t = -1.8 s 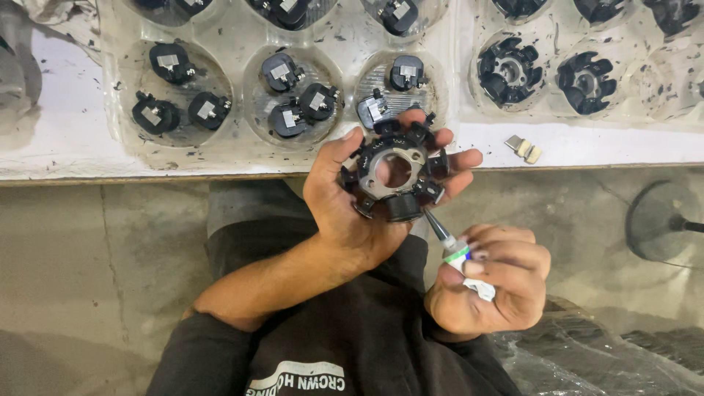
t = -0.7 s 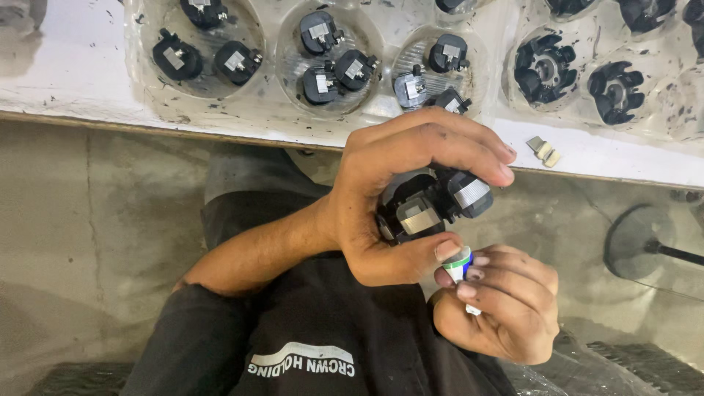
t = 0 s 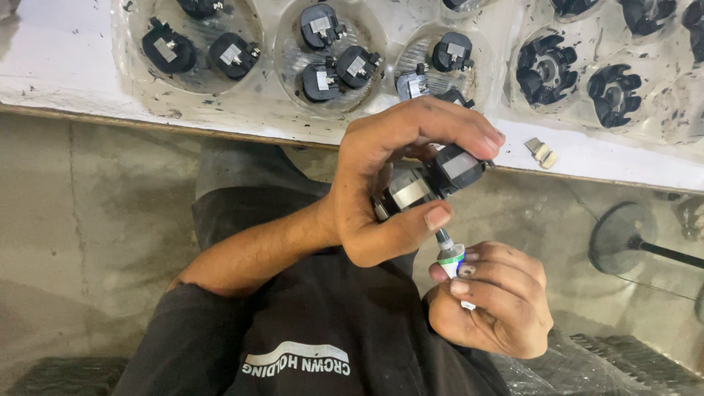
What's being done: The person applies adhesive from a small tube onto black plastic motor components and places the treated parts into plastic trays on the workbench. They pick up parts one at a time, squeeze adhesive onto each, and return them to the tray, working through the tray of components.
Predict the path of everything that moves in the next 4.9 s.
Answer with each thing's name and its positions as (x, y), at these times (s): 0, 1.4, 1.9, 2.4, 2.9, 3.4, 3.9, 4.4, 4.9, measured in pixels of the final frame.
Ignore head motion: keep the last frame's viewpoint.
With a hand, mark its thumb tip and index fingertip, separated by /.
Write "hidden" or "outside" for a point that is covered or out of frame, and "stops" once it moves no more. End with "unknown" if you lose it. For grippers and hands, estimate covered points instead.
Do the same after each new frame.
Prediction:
small adhesive tube with nozzle: (452, 261) (523, 263) (529, 247) (512, 236) (497, 230) (479, 255) (463, 240) stops
black stator with metal ring: (429, 183) hidden (673, 117) stops
black stator with metal ring: hidden hidden outside (642, 160) (485, 168) (465, 186) (449, 186) (442, 177) (438, 163)
right hand: (445, 257)/(462, 278) (507, 264)/(535, 281) (511, 244)/(541, 265) (502, 239)/(526, 245) (484, 241)/(513, 237) (474, 249)/(496, 260) (458, 234)/(479, 245) (449, 237)/(474, 250) (450, 239)/(475, 250)

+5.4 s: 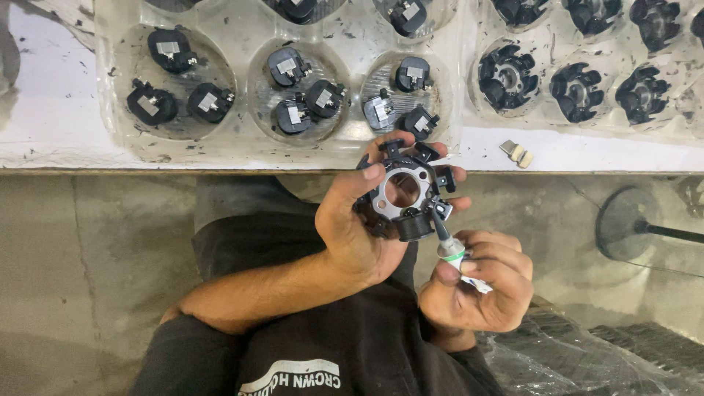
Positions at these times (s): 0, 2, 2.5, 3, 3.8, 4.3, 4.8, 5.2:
small adhesive tube with nozzle: (453, 253) (489, 251) (470, 242) (496, 243) (484, 238) (458, 250) (429, 264) (417, 250)
black stator with metal ring: (403, 189) hidden (696, 110) stops
black stator with metal ring: hidden hidden hidden hidden (474, 179) (404, 167) (378, 205) (372, 196)
right hand: (444, 256)/(474, 262) (484, 249)/(499, 257) (465, 241)/(477, 246) (488, 241)/(501, 250) (472, 241)/(496, 243) (447, 259)/(472, 256) (419, 280)/(450, 268) (409, 250)/(434, 253)

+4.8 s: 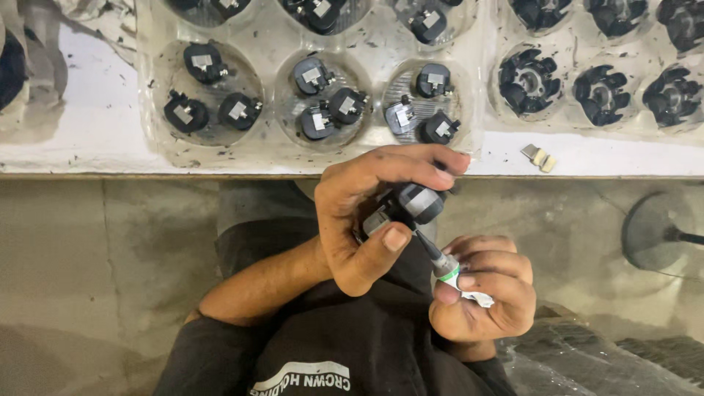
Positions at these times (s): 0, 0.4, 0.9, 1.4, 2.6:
small adhesive tube with nozzle: (449, 272) (436, 257) (432, 257) (449, 254) (440, 279)
black stator with metal ring: (398, 211) (392, 202) (387, 188) (370, 174) (388, 200)
left hand: (401, 227)/(430, 173) (396, 210)/(426, 172) (388, 192)/(418, 164) (329, 143)/(375, 127) (354, 160)/(401, 155)
right hand: (438, 288)/(470, 276) (428, 256)/(454, 261) (417, 258)/(451, 261) (431, 263)/(480, 259) (429, 270)/(453, 283)

